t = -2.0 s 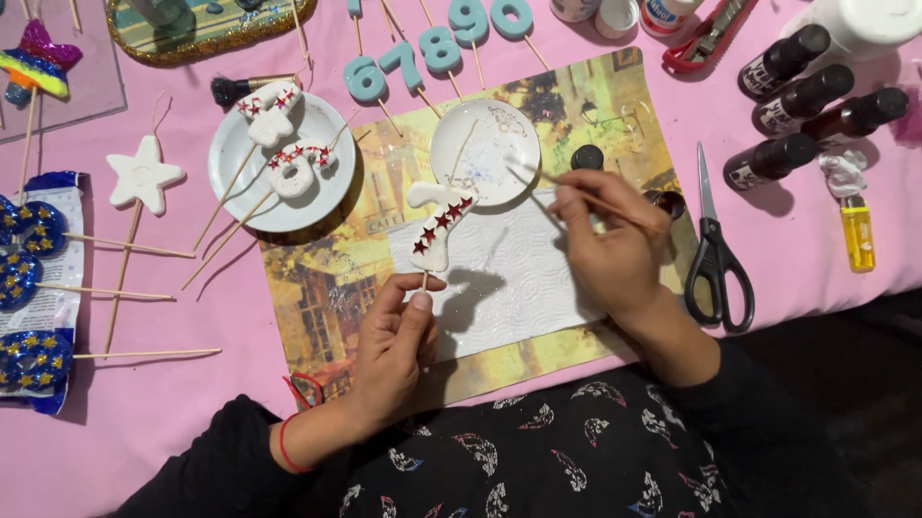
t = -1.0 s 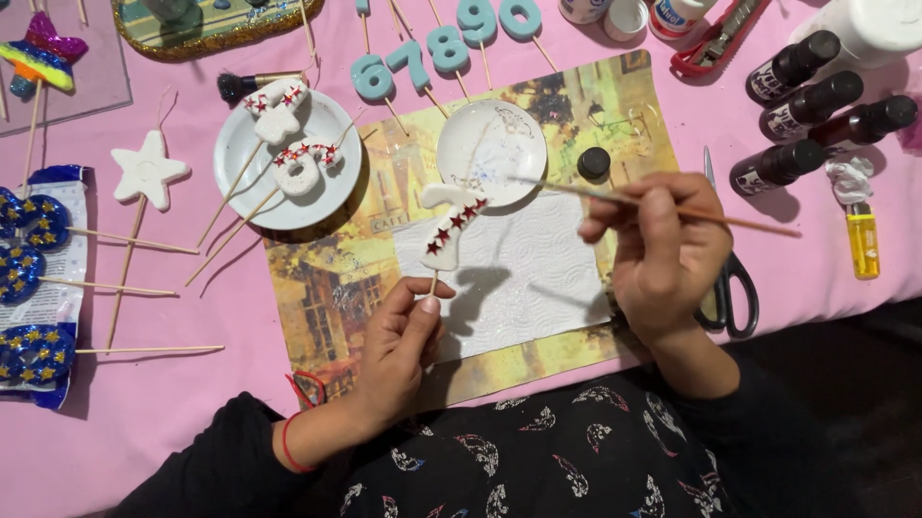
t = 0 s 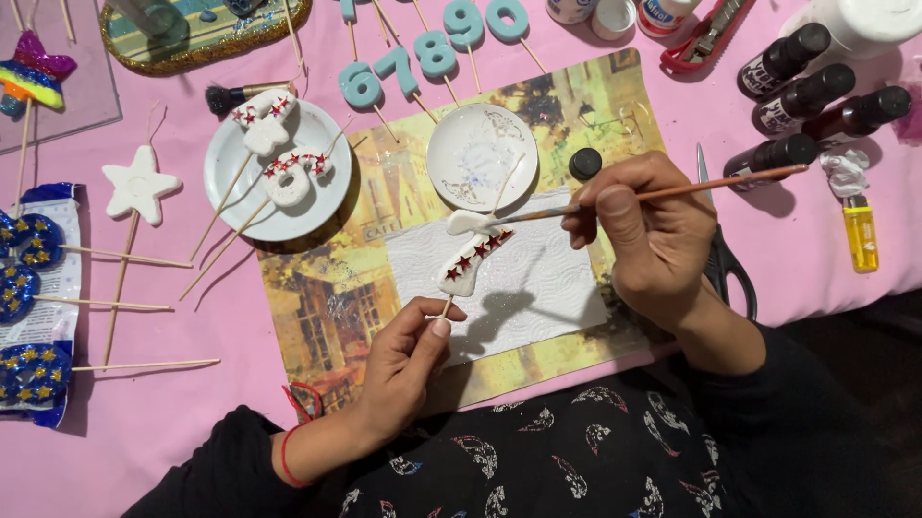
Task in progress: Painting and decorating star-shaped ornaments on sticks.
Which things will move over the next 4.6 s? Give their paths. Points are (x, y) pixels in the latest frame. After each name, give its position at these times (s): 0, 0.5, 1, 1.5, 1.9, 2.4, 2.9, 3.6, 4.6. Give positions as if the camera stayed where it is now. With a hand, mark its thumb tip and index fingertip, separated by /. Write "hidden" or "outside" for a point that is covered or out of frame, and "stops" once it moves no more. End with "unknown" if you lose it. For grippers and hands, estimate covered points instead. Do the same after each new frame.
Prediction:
thin paintbrush with orange-brown handle: (651, 194) (663, 190) (658, 189) (639, 188) (639, 194) (626, 215) (614, 228) (633, 214) (646, 225)
right hand: (604, 193)/(593, 193) (619, 183)/(610, 186) (610, 183)/(601, 186) (593, 184)/(582, 188) (596, 186)/(585, 189) (569, 211)/(560, 209) (550, 226)/(546, 225) (579, 208)/(571, 202) (590, 215)/(580, 220)

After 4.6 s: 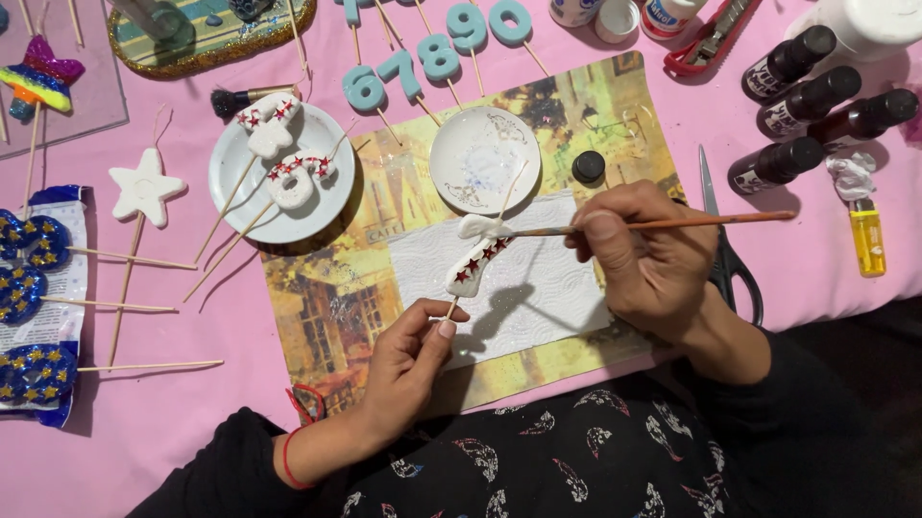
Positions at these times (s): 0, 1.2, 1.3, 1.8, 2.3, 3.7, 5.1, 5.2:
thin paintbrush with orange-brown handle: (648, 224) (629, 250) (627, 240) (640, 180) (622, 151) (585, 165) (643, 139) (645, 142)
right hand: (592, 215)/(582, 220) (564, 242)/(562, 239) (564, 235)/(559, 234) (579, 186)/(578, 193) (571, 163)/(572, 179) (534, 192)/(538, 203) (588, 160)/(577, 169) (595, 162)/(583, 171)

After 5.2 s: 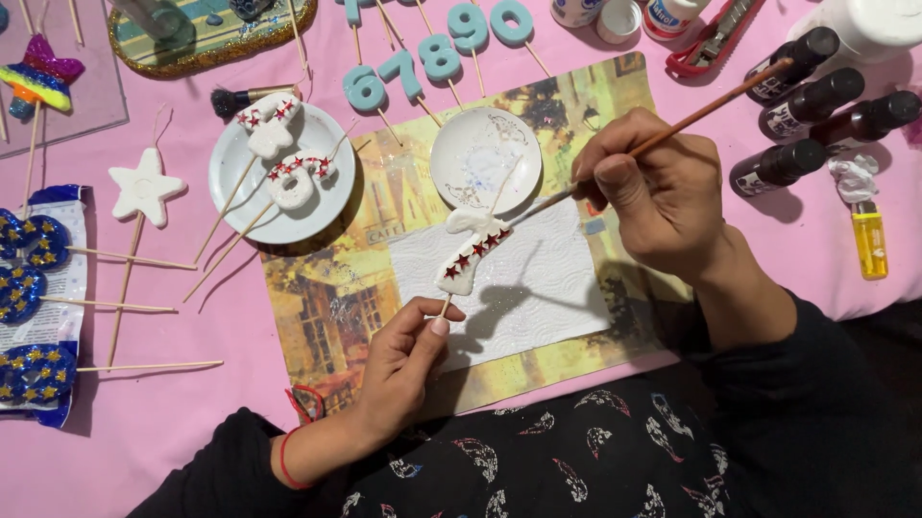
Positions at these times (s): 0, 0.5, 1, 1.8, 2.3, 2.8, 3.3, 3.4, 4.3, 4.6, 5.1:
white number 7 candle with red stars: (470, 252) (428, 237) (424, 237) (457, 259) (459, 264) (459, 263) (459, 261) (460, 261) (449, 253) stops
thin paintbrush with orange-brown handle: (647, 144) (542, 173) (559, 159) (669, 179) (658, 183) (650, 184) (653, 177) stops
left hand: (443, 328)/(461, 318) (418, 312)/(436, 302) (416, 313)/(434, 300) (435, 328)/(455, 321) (436, 332)/(457, 324) (438, 331)/(457, 321) (435, 330)/(455, 320) (436, 329)/(456, 322) (429, 324)/(450, 319) stops
right hand: (597, 164)/(584, 172) (513, 178)/(508, 171) (530, 165)/(528, 160) (653, 172)/(635, 179) (620, 177)/(614, 181) (610, 182)/(599, 183) (613, 176)/(605, 178) (606, 178)/(597, 181) (624, 171)/(617, 177) (610, 178)/(600, 178) (614, 179)/(606, 181)

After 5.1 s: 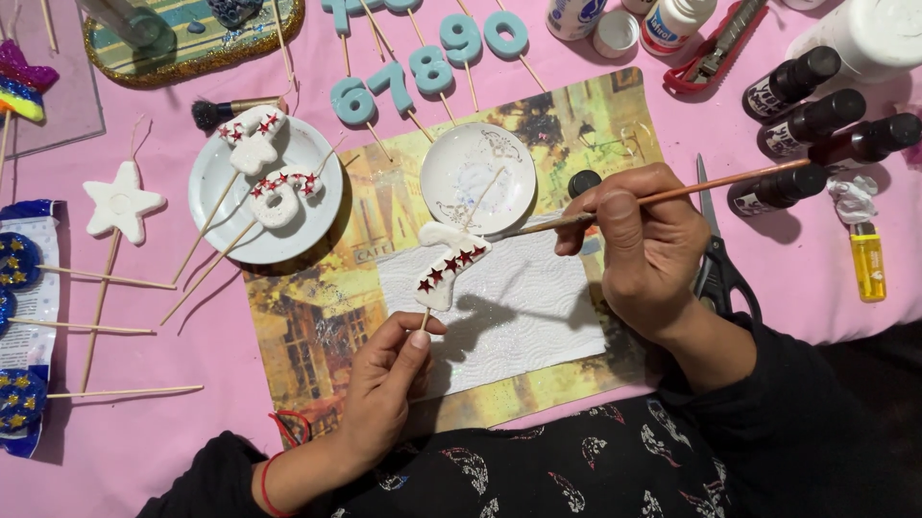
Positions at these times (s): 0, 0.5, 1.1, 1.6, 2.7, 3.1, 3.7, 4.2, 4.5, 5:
white number 7 candle with red stars: (444, 266) (429, 257) (417, 245) (441, 252) (443, 253) (444, 254) (444, 255) (445, 256) (447, 257) (440, 255)
thin paintbrush with orange-brown handle: (648, 199) (655, 225) (569, 186) (654, 243) (586, 318) (582, 326) (573, 333) (572, 337) (570, 341) (558, 336)
right hand: (606, 197)/(598, 199) (587, 202)/(590, 202) (528, 190)/(536, 167) (596, 227)/(603, 224) (532, 288)/(536, 281) (527, 293)/(531, 289) (523, 298)/(520, 295) (522, 307)/(521, 299) (521, 310)/(522, 305) (511, 319)/(514, 298)

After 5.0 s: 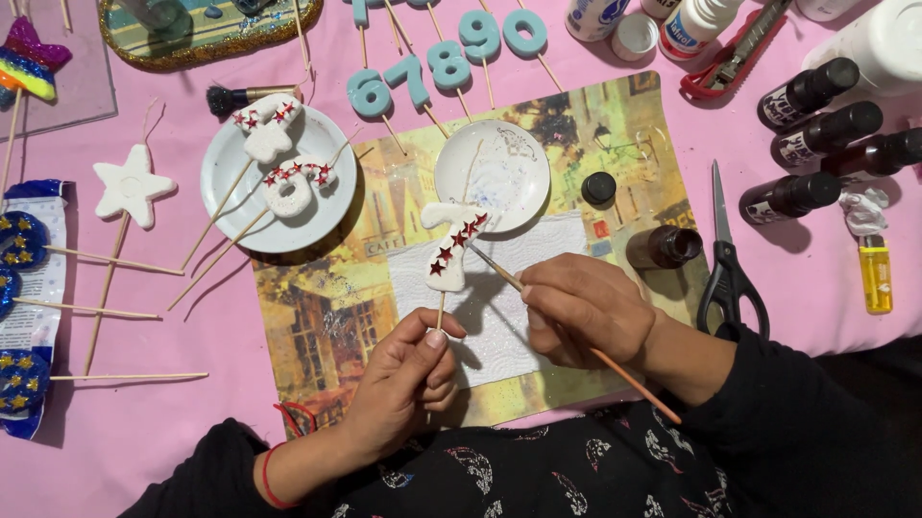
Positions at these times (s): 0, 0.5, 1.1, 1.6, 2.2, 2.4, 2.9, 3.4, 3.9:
thin paintbrush with orange-brown handle: (573, 332) (569, 324) (583, 323) (580, 325) (594, 318) (595, 319) (597, 310) (594, 313) (582, 330)
right hand: (525, 314)/(531, 293) (534, 301)/(532, 286) (541, 295)/(532, 280) (545, 300)/(529, 285) (550, 300)/(544, 282) (551, 306)/(541, 287) (553, 292)/(548, 276) (551, 304)/(549, 279) (536, 329)/(527, 295)

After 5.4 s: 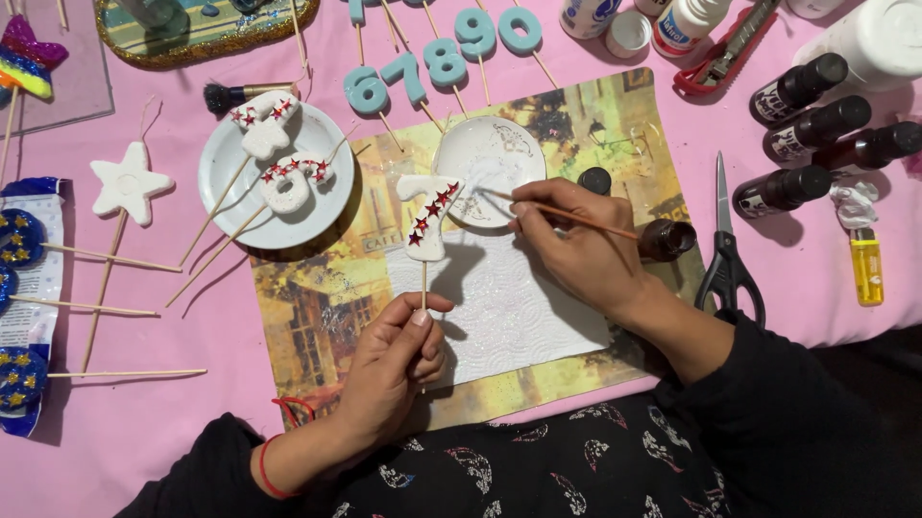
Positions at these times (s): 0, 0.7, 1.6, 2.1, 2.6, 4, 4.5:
white number 7 candle with red stars: (428, 217) (455, 228) (454, 227) (455, 227) (456, 228) (461, 232) (461, 235)
thin paintbrush with orange-brown handle: (555, 211) (604, 238) (608, 241) (609, 241) (602, 264) (577, 313) (588, 284)
left hand: (424, 314)/(450, 305) (439, 328)/(464, 322) (437, 327)/(463, 322) (439, 327)/(464, 321) (439, 327)/(464, 321) (449, 332)/(466, 326) (452, 333)/(469, 327)
right hand: (520, 212)/(512, 195) (551, 239)/(540, 231) (552, 247)/(543, 244) (553, 237)/(542, 232) (541, 262)/(532, 260) (518, 301)/(506, 289) (533, 275)/(520, 255)

